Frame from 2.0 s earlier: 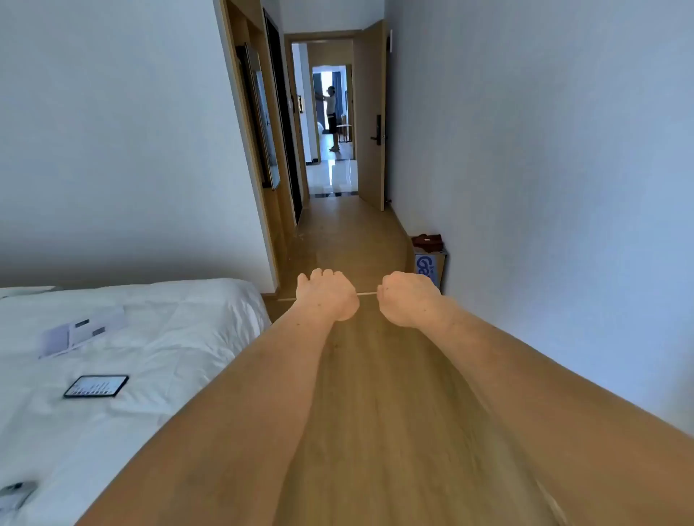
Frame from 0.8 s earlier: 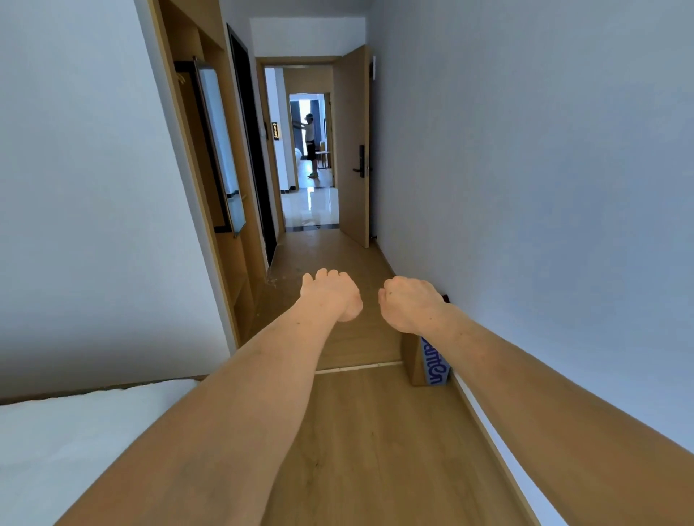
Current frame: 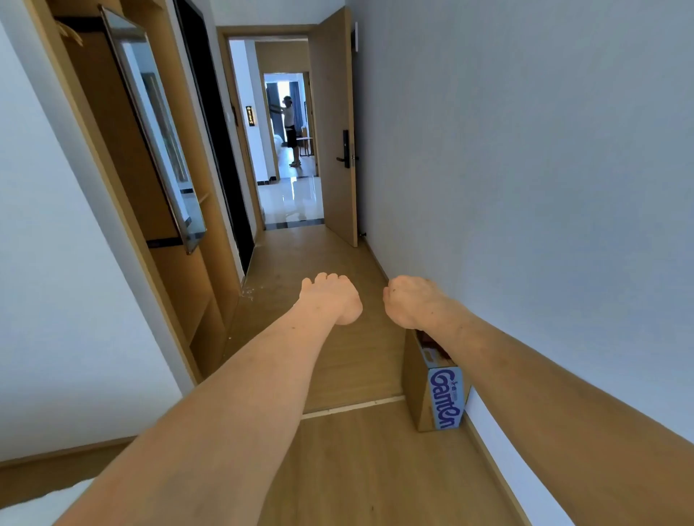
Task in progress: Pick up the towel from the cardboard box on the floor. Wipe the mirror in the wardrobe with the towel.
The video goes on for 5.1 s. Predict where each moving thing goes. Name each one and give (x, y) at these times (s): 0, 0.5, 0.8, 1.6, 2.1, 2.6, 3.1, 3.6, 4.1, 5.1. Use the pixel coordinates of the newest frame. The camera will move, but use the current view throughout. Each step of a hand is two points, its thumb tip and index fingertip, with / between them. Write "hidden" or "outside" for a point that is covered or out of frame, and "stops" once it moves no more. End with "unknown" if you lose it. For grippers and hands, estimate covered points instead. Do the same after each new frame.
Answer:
dark brown towel: (430, 343) (430, 343) (430, 343) (430, 343) (430, 343) (430, 343) (430, 343) (446, 334) (441, 327) (386, 210)
left hand: (345, 295)/(339, 283) (367, 254)/(363, 248) (369, 231)/(369, 229) (412, 247)/(412, 248) (423, 276)/(421, 276) (421, 309)/(422, 307) (427, 336)/(440, 323) (426, 340)/(436, 328) (425, 325)/(431, 322) (369, 204)/(375, 199)
right hand: (392, 293)/(391, 304) (396, 252)/(395, 262) (393, 228)/(393, 235) (432, 250)/(431, 256) (437, 280)/(438, 286) (437, 317)/(439, 315) (440, 336)/(444, 323) (439, 339)/(442, 329) (438, 328)/(439, 326) (391, 201)/(389, 198)

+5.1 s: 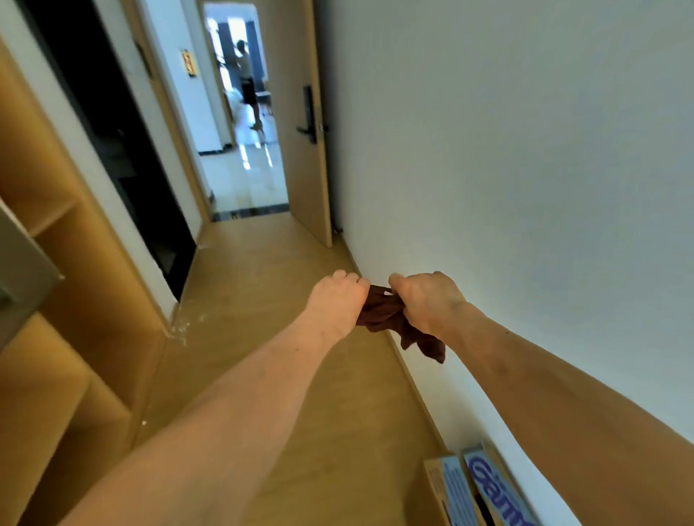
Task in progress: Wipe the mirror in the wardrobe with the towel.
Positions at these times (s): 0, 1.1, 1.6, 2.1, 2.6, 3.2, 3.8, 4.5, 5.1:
dark brown towel: (390, 312) (47, 76) (13, 43) outside outside outside outside outside outside
left hand: (349, 300)/(363, 284) outside outside outside outside outside outside outside outside
right hand: (406, 298)/(400, 291) (47, 33)/(31, 24) (6, 20)/outside outside outside outside outside outside outside

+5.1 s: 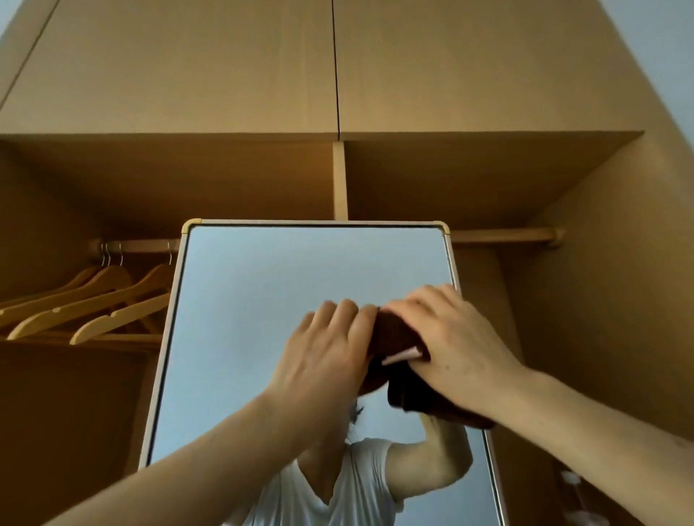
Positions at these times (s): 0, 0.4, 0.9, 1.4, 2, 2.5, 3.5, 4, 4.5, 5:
dark brown towel: (396, 347) (397, 243) (412, 296) (419, 309) (411, 324) (361, 257) (308, 299) (278, 280) (221, 296) (206, 288)
left hand: (373, 350)/(361, 323) (369, 228)/(377, 189) (391, 293)/(385, 261) (394, 310)/(391, 277) (380, 321)/(391, 287) (337, 263)/(339, 228) (246, 277)/(231, 239) (200, 287)/(199, 301) (177, 311)/(189, 312) (185, 313)/(197, 304)
right hand: (403, 347)/(380, 304) (406, 232)/(389, 187) (417, 297)/(402, 250) (422, 307)/(405, 263) (403, 352)/(406, 289) (355, 273)/(359, 224) (305, 318)/(315, 269) (281, 275)/(296, 242) (223, 318)/(223, 275) (201, 307)/(208, 269)

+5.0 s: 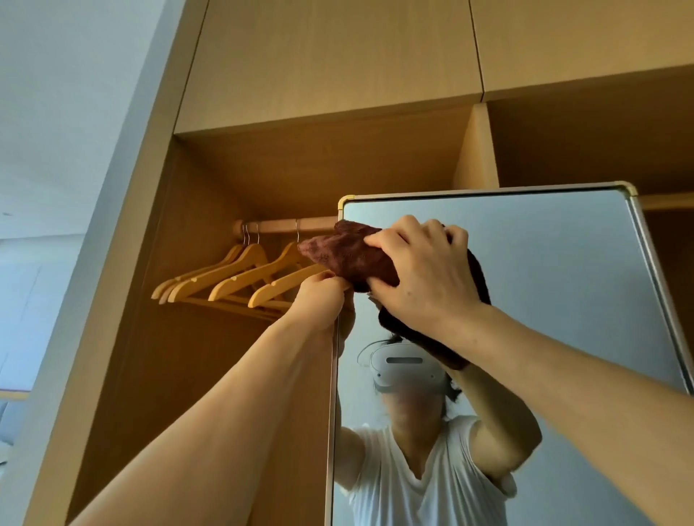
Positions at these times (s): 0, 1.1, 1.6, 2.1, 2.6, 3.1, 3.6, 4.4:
dark brown towel: (371, 258) (448, 199) (451, 206) (398, 229) (402, 239) (383, 250) (380, 256) (388, 374)
left hand: (349, 283)/(354, 275) (351, 276)/(361, 282) (349, 279)/(350, 285) (345, 277)/(352, 280) (348, 277)/(360, 281) (342, 280)/(353, 282) (340, 277)/(353, 292) (360, 277)/(364, 298)
right hand: (367, 276)/(371, 240) (456, 200)/(464, 169) (451, 213)/(453, 169) (396, 239)/(397, 196) (402, 252)/(404, 214) (385, 265)/(393, 227) (386, 263)/(391, 231) (408, 400)/(390, 359)

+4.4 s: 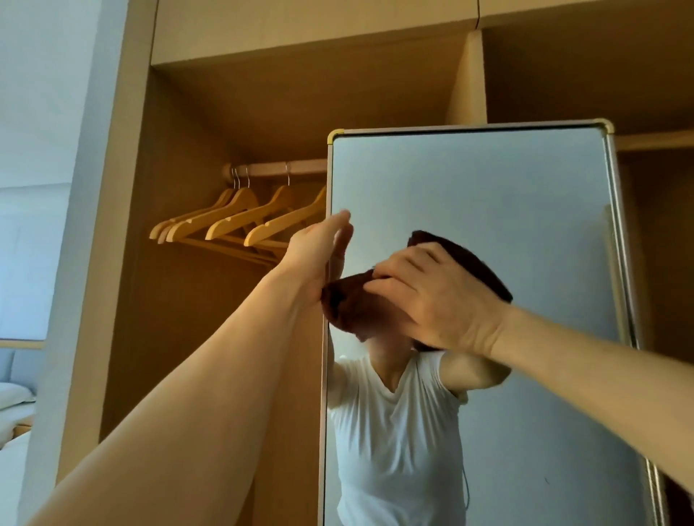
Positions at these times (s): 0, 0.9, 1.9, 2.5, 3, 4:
dark brown towel: (374, 298) (499, 194) (562, 158) (564, 151) (564, 154) (570, 208)
left hand: (349, 212)/(353, 233) (353, 216)/(339, 212) (535, 165)/(534, 114) (538, 164)/(536, 116) (548, 159)/(541, 115) (546, 227)/(531, 186)
right hand: (392, 319)/(376, 286) (493, 210)/(507, 168) (602, 173)/(589, 123) (573, 172)/(595, 131) (581, 162)/(597, 135) (589, 221)/(599, 192)

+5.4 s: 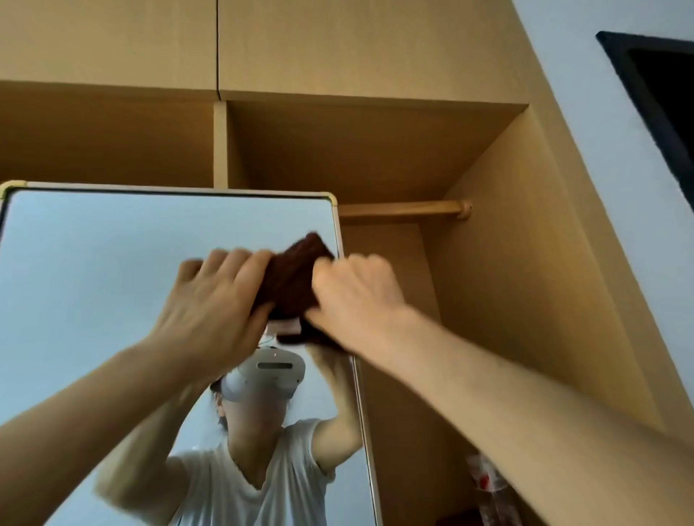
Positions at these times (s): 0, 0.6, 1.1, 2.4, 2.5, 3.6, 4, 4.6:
dark brown towel: (293, 282) (284, 321) (275, 406) (320, 517) (319, 503) (282, 491) outside outside
left hand: (267, 305)/(260, 262) (255, 345)/(252, 293) (239, 442)/(246, 370) (280, 525)/(308, 458) (286, 509)/(310, 441) (259, 492)/(261, 437) outside (151, 440)/(172, 443)
right hand: (306, 291)/(314, 270) (294, 337)/(310, 289) (285, 426)/(264, 345) outside/(334, 485) outside/(332, 445) (312, 447)/(309, 451) (189, 456)/(189, 485) outside

